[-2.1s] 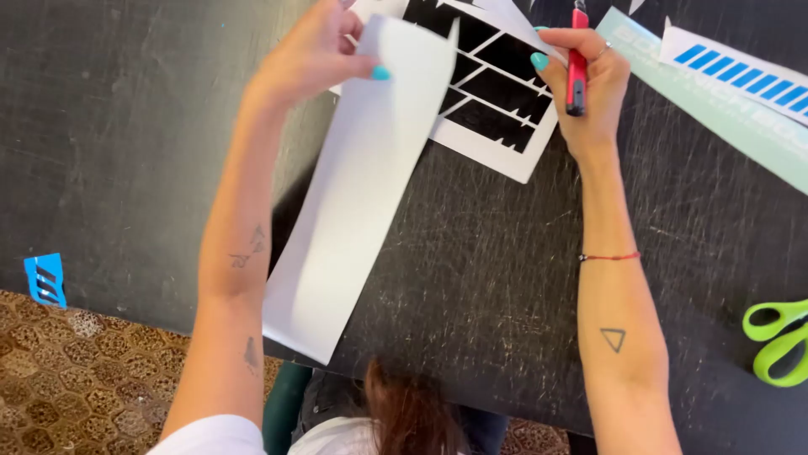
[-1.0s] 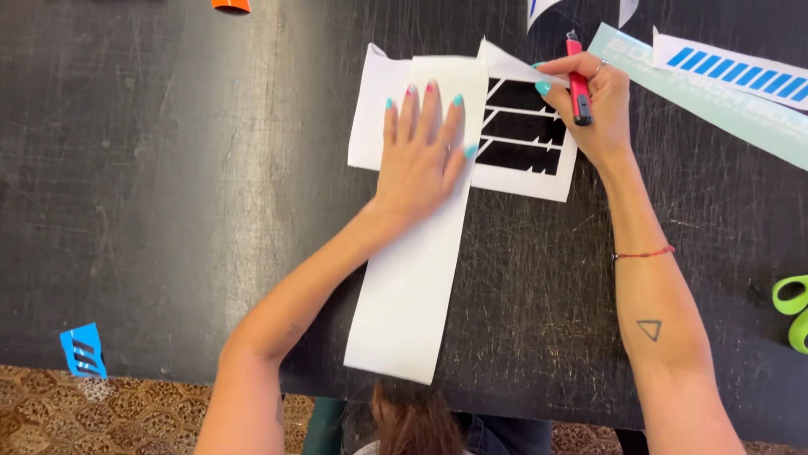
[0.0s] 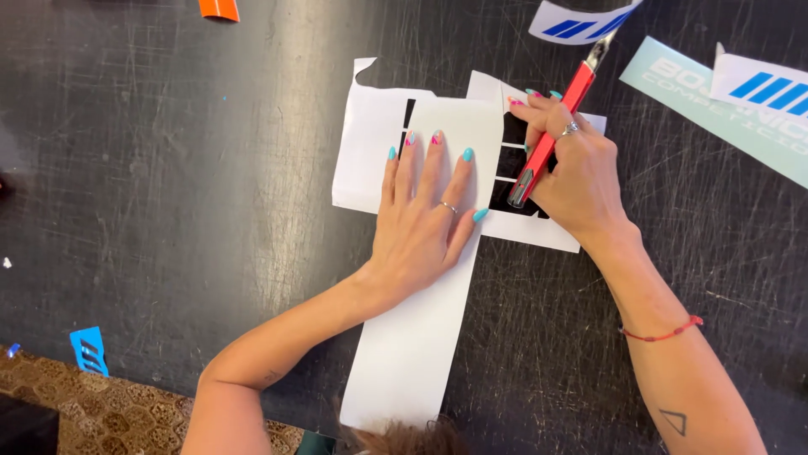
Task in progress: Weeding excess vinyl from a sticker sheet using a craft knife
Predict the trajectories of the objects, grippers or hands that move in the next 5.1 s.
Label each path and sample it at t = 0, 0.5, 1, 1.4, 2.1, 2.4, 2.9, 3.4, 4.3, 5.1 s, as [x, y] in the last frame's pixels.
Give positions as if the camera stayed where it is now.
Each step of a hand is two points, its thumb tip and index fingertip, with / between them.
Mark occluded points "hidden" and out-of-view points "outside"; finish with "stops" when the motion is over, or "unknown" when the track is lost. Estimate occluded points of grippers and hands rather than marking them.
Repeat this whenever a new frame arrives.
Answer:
long white vinyl strip: [424, 263] [417, 260] [423, 267] [423, 262] [420, 262] [425, 276] [417, 270] [416, 285] [455, 376] [484, 342]
white sheet with black decals: [467, 162] [470, 163] [471, 162] [472, 162] [471, 161] [470, 160] [466, 163] [456, 183] [305, 125] [313, 115]
red craft knife: [561, 119] [561, 123] [562, 123] [562, 123] [560, 124] [559, 122] [574, 134] [573, 345] [564, 348] [772, 219]
left hand: [476, 211]/[470, 156] [467, 207]/[460, 152] [471, 212]/[462, 156] [469, 205]/[462, 151] [469, 205]/[462, 150] [475, 219]/[463, 163] [468, 209]/[459, 153] [462, 220]/[455, 166] [290, 183]/[263, 146] [574, 299]/[579, 240]
right hand: [543, 151]/[518, 107] [547, 151]/[518, 108] [549, 149]/[520, 107] [550, 149]/[520, 106] [541, 150]/[540, 151] [539, 152]/[538, 151] [546, 161]/[524, 123] [524, 338]/[544, 327] [518, 352]/[535, 319] [759, 202]/[726, 186]

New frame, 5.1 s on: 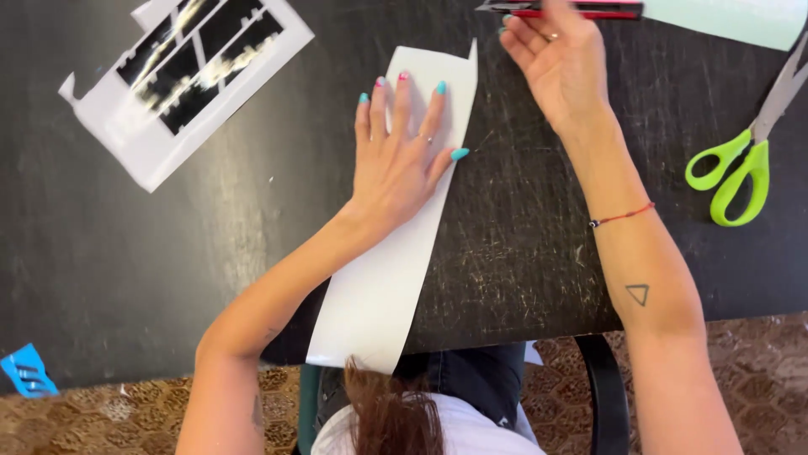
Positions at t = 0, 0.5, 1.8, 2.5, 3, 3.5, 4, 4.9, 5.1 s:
long white vinyl strip: [398, 212] [407, 183] [400, 184] [387, 191] [347, 291] [387, 215] [313, 201] [330, 162] [321, 171]
red craft knife: [566, 9] [549, 8] outside [535, 41] [534, 72] [551, 89] [527, 70] [503, 41] [499, 40]
left hand: [459, 147]/[442, 88] [459, 136]/[448, 77] [451, 97]/[471, 53] [357, 339]/[327, 299] [190, 291]/[178, 264] [375, 223]/[346, 160] [395, 143]/[399, 97] [424, 143]/[442, 98] [424, 143]/[438, 99]
right hand: outside [532, 4]/[550, 1] outside [530, 49]/[524, 43] [579, 93]/[560, 88] [549, 84]/[565, 76] [501, 65]/[522, 55] [481, 36]/[502, 33] [476, 36]/[497, 31]

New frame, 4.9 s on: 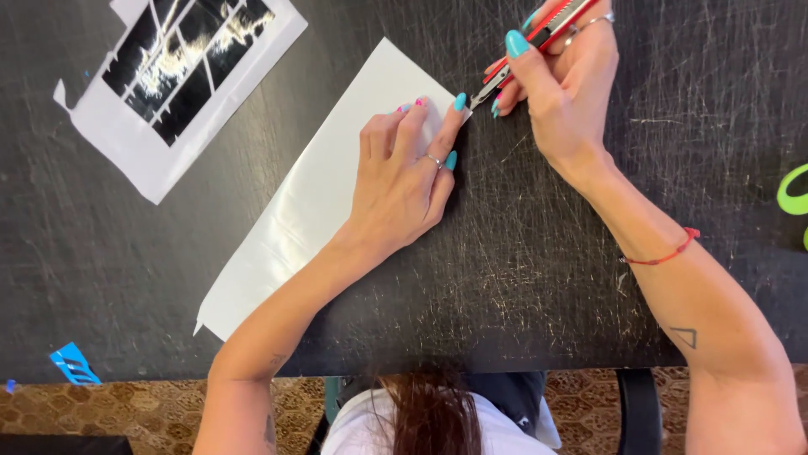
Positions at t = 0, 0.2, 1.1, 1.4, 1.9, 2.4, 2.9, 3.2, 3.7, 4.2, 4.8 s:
long white vinyl strip: [328, 190] [319, 198] [308, 215] [295, 218] [294, 210] [295, 212] [295, 216] stops
red craft knife: [540, 40] [535, 40] [604, 63] [492, 206] [490, 199] [489, 200] [486, 202] [480, 199] [479, 197] [470, 195] [465, 194]
left hand: [438, 160]/[460, 109] [438, 161]/[454, 112] [441, 125]/[444, 123] [403, 139]/[416, 134] [395, 135]/[397, 133] [404, 144]/[406, 147] [393, 143]/[383, 142] [381, 143]/[369, 146] [372, 139]/[360, 145] [362, 150]/[357, 151] [364, 153]/[355, 168]
right hand: [511, 34]/[541, 28] [504, 36]/[534, 26] [549, 74]/[564, 58] [455, 183]/[445, 164] [470, 173]/[444, 163] [470, 178]/[443, 165] [464, 177]/[442, 163] [438, 181]/[428, 155] [439, 180]/[427, 156] [442, 171]/[418, 153] [441, 166]/[420, 159]

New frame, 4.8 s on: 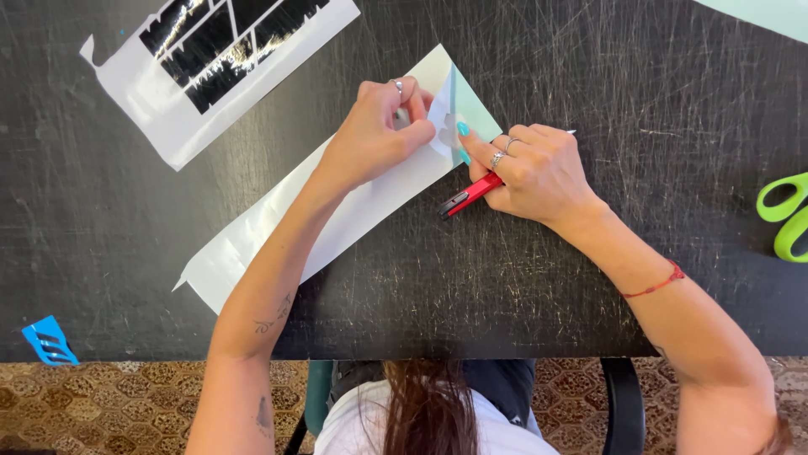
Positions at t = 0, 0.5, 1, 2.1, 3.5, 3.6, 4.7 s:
long white vinyl strip: [338, 185] [332, 189] [313, 195] [309, 196] [329, 222] [362, 236] [452, 226]
red craft knife: [505, 176] [505, 178] [502, 200] [497, 214] [504, 206] [516, 196] [474, 98]
left hand: [423, 126]/[413, 139] [429, 134]/[415, 136] [430, 143]/[413, 143] [408, 142]/[395, 147] [407, 132]/[403, 138] [409, 127]/[391, 129] [422, 114]/[424, 129]
right hand: [484, 149]/[466, 140] [478, 156]/[466, 145] [471, 180]/[461, 168] [470, 191]/[445, 180] [486, 178]/[454, 175] [499, 167]/[472, 160] [466, 126]/[465, 89]

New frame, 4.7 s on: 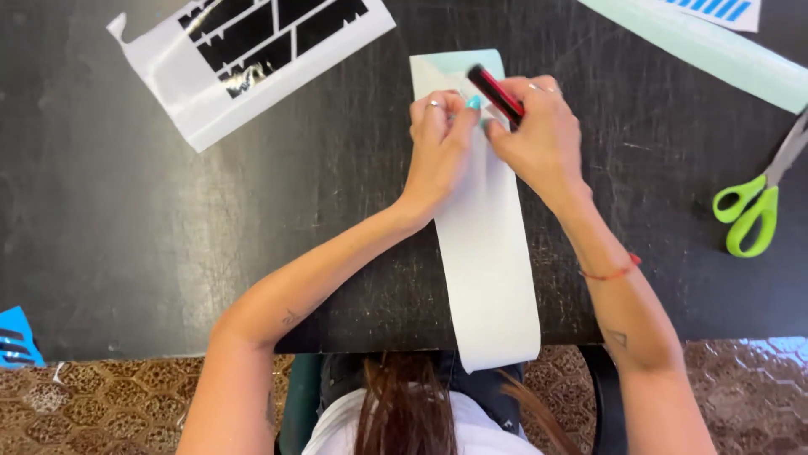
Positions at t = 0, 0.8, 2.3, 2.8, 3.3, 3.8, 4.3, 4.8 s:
long white vinyl strip: [480, 212] [491, 210] [496, 205] [493, 205] stops
red craft knife: [504, 101] [501, 96] [483, 127] [445, 166] [445, 164] [441, 173] [447, 199] [448, 196]
left hand: [469, 105]/[466, 119] [426, 97]/[453, 54] [414, 72]/[453, 72] [424, 78]/[459, 70] [429, 112]/[463, 80] [444, 78]/[445, 87] [449, 91]/[451, 94] [445, 97]/[452, 96]
right hand: [496, 125]/[495, 94] [490, 102]/[502, 111] [490, 117]/[504, 77] [464, 163]/[434, 120] [460, 160]/[441, 138] [457, 168]/[428, 131] [450, 177]/[434, 137] [451, 169]/[436, 135]

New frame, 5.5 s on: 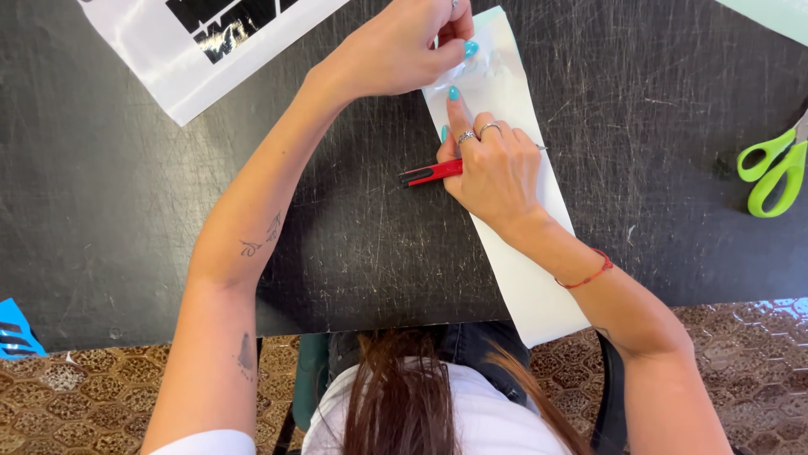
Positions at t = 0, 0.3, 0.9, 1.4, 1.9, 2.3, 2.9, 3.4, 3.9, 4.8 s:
long white vinyl strip: [505, 179] [509, 180] [514, 182] [518, 187] [520, 178] [516, 178] [524, 180] [522, 176] stops
red craft knife: [465, 166] [471, 167] [475, 167] [483, 173] [515, 176] [512, 176] [519, 177] [515, 181] [507, 180] [501, 181]
left hand: [446, 50]/[453, 52] [452, 53]/[459, 57] [470, 61]/[475, 65] [472, 59]/[474, 66] [490, 77]/[491, 84] [490, 149]/[472, 162] [528, 76]/[507, 81] [530, 97]/[502, 97] [514, 108]/[502, 106] [497, 102]/[492, 101]
right hand: [455, 134]/[452, 97] [456, 132]/[457, 102] [455, 137]/[466, 106] [460, 150]/[466, 107] [484, 164]/[496, 107] [503, 178]/[515, 180] [485, 165]/[511, 104] [481, 160]/[509, 119] [481, 163]/[495, 133] [483, 161]/[486, 125]

